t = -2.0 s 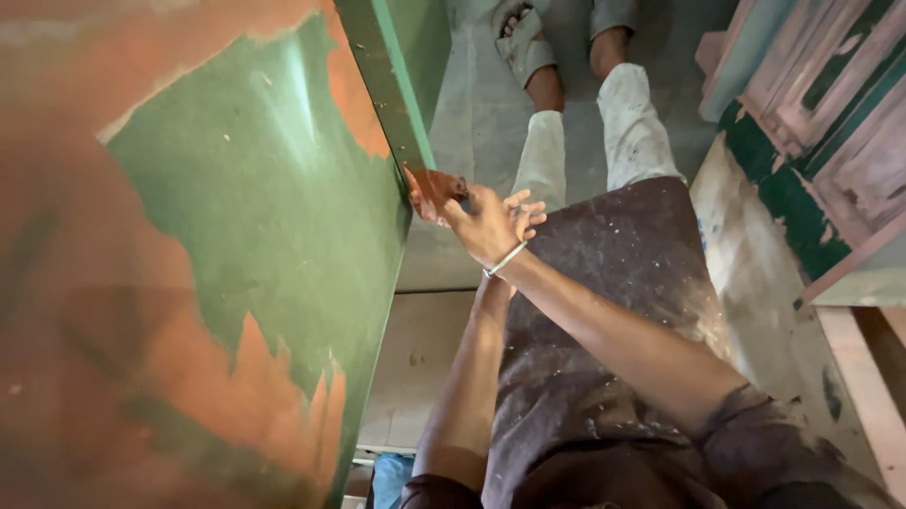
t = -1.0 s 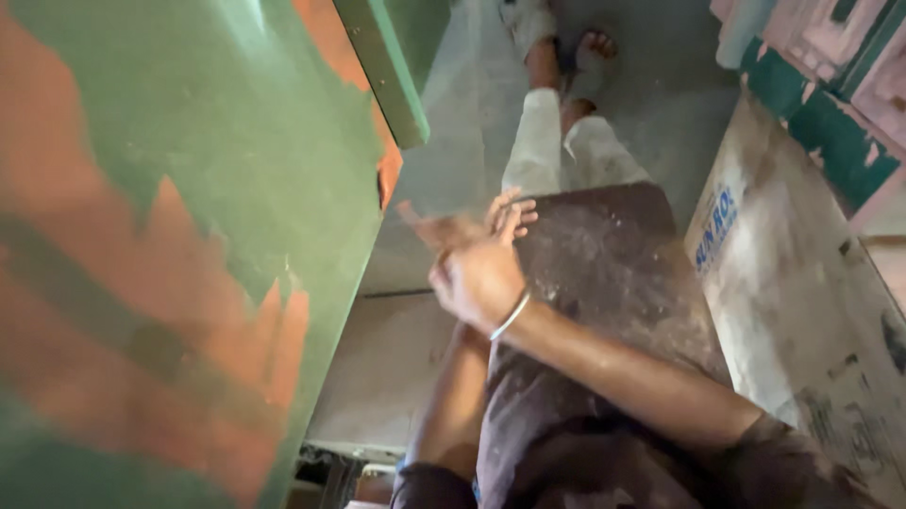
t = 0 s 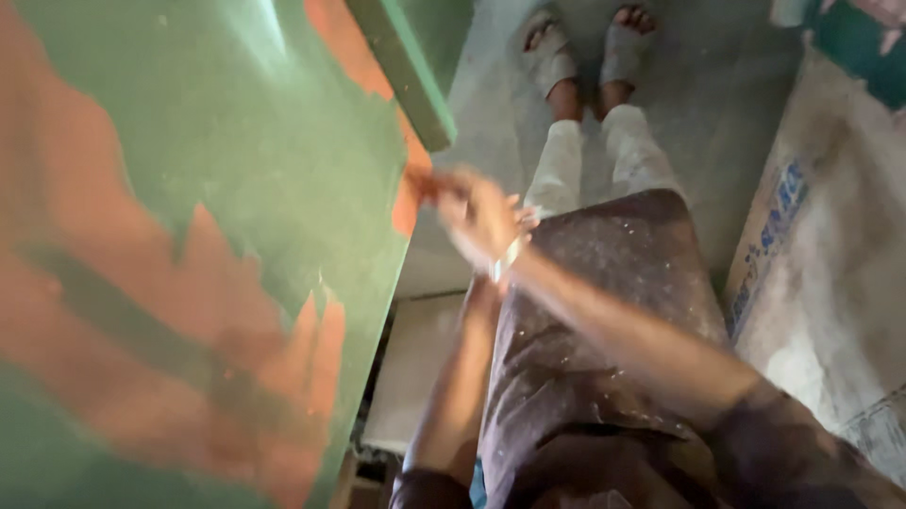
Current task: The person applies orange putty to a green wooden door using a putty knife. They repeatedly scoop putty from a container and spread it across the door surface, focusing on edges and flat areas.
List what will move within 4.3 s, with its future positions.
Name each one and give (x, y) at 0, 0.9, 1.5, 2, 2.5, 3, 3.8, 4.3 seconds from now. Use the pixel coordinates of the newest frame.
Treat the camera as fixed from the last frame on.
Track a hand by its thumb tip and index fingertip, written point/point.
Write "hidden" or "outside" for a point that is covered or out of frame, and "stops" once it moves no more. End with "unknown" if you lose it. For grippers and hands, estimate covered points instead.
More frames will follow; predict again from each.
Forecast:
flat metal putty scraper: (429, 185) (408, 142) (406, 226) (413, 206) (347, 416) (394, 345) (356, 362) (389, 314)
left hand: (486, 222)/(510, 199) (368, 295)/(391, 259) (367, 284)/(395, 254) (356, 294)/(383, 259) (352, 321)/(393, 279) (353, 337)/(399, 291) (332, 382)/(378, 327) (333, 396)/(379, 346)
right hand: (446, 204)/(422, 182) (423, 155)/(411, 138) (431, 261)/(392, 225) (426, 227)/(411, 208) (379, 404)/(341, 380) (412, 365)/(384, 340) (355, 392)/(337, 359) (395, 322)/(391, 326)

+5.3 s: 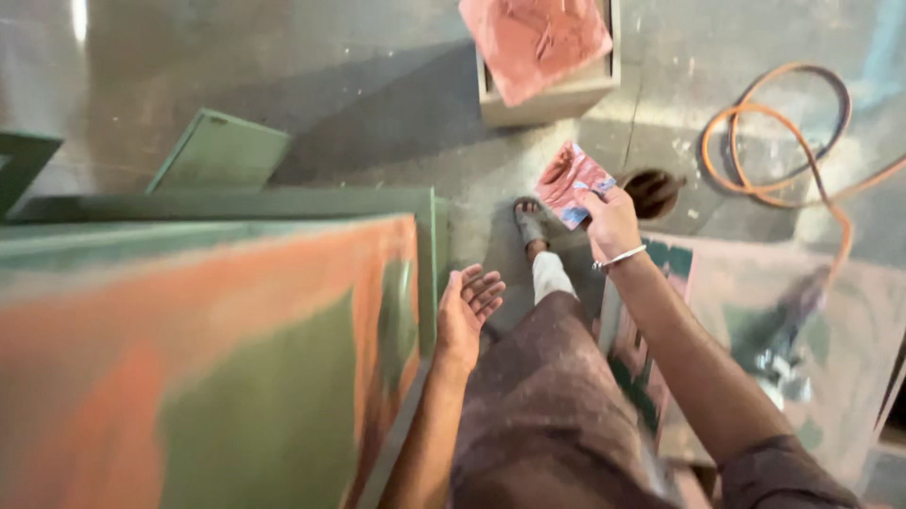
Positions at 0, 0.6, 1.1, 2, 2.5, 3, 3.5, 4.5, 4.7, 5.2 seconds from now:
flat metal putty scraper: (573, 184) (558, 83) (535, 37) (533, 65) (459, 186) hidden outside hidden hidden outside
left hand: (454, 274)/(479, 267) (533, 121)/(514, 100) (528, 134)/(519, 124) (507, 206)/(504, 198) (471, 276)/(476, 252) outside outside outside outside outside
right hand: (579, 192)/(575, 182) (553, 97)/(551, 80) (539, 50)/(539, 40) (534, 63)/(533, 54) (483, 195)/(437, 175) unknown

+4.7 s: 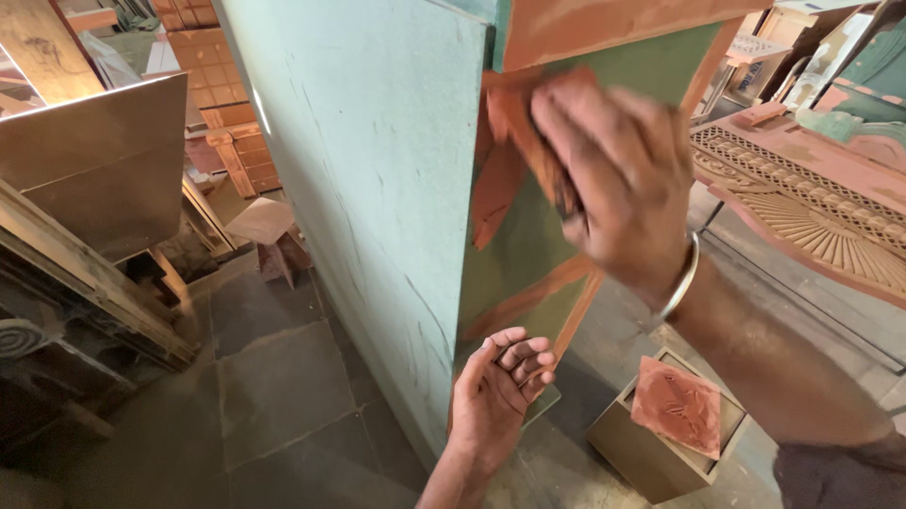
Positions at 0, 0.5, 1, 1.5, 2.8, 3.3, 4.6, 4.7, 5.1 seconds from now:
flat metal putty scraper: (535, 141) (510, 236) (524, 258) (485, 279) (457, 318) (480, 359) (438, 322) (416, 327) (444, 391)
left hand: (487, 341)/(517, 335) (451, 357)/(479, 352) (436, 375)/(462, 367) (434, 365)/(465, 358) (397, 349)/(421, 363) (374, 362)/(399, 370) (349, 354)/(376, 365) (348, 355)/(374, 367) (341, 360)/(366, 372)
right hand: (542, 166)/(539, 115) (511, 250)/(514, 211) (523, 265)/(501, 240) (479, 281)/(477, 248) (448, 320)/(459, 297) (463, 359)/(480, 350) (423, 341)/(432, 332) (406, 352)/(423, 333) (459, 390)/(456, 393)

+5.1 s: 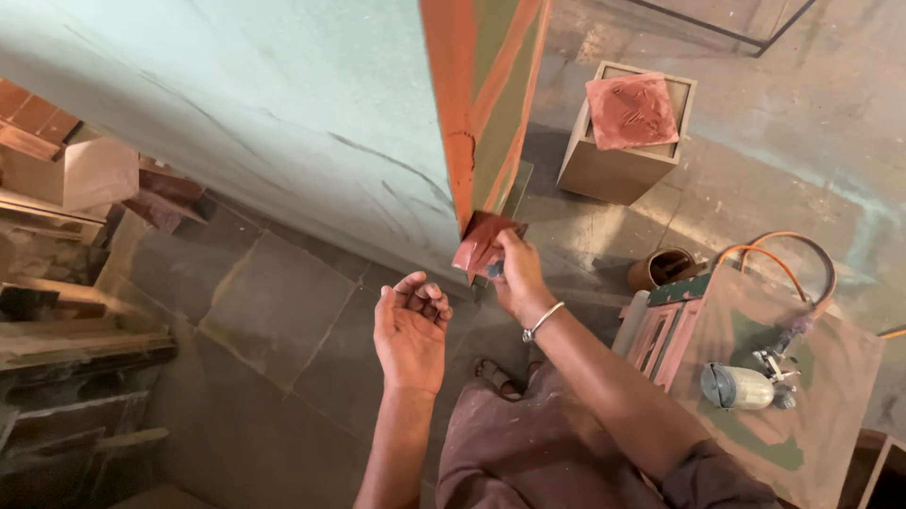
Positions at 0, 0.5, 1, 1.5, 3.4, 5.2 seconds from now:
flat metal putty scraper: (487, 246) (491, 16) (595, 99) (664, 101) outside (606, 97)
left hand: (386, 290)/(418, 283) (431, 260)/(461, 254) (613, 152)/(600, 119) (613, 110)/(636, 76) outside (562, 101)/(568, 53)
right hand: (499, 235)/(500, 239) (564, 28)/(579, 44) (656, 106)/(642, 66) (745, 63)/(710, 43) unknown

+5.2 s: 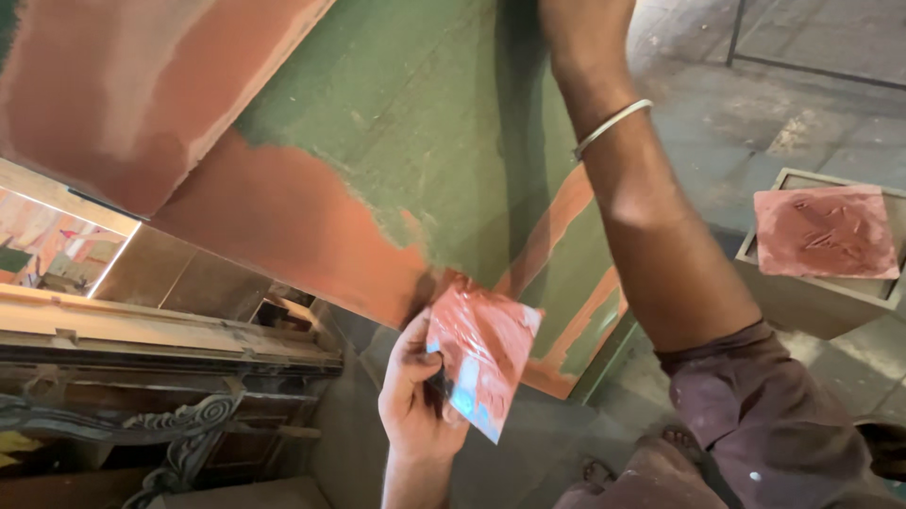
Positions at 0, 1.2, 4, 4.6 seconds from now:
flat metal putty scraper: (480, 355) (429, 419) (306, 388) (317, 452)
left hand: (427, 360)/(462, 313) (379, 390)/(418, 350) (242, 387)/(297, 322) (279, 422)/(327, 387)
right hand: outside (435, 385)/(333, 364) unknown

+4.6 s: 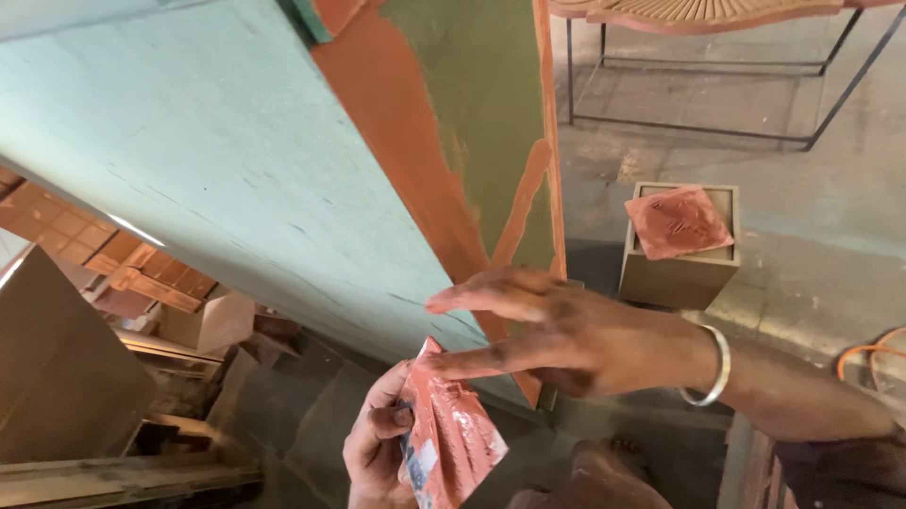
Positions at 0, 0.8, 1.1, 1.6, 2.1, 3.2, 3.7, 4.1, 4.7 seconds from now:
flat metal putty scraper: (450, 428) (495, 386) (449, 374) (394, 408) (361, 435) (494, 493) (606, 331) (654, 301) (643, 329)
left hand: (398, 415)/(441, 362) (444, 389)/(455, 349) (406, 382)/(437, 341) (351, 419)/(377, 363) (315, 457)/(338, 399) (425, 478)/(463, 438) (590, 383)/(588, 323) (653, 345)/(638, 295) (609, 344)/(598, 290)
right hand: (517, 367)/(433, 381) (575, 384)/(514, 376) (557, 289)/(562, 298) (426, 57)/(418, 29) (425, 27)/(441, 75) (536, 457)/(449, 450) (655, 238)/(637, 296) (681, 153)/(670, 237) (795, 210)/(664, 245)

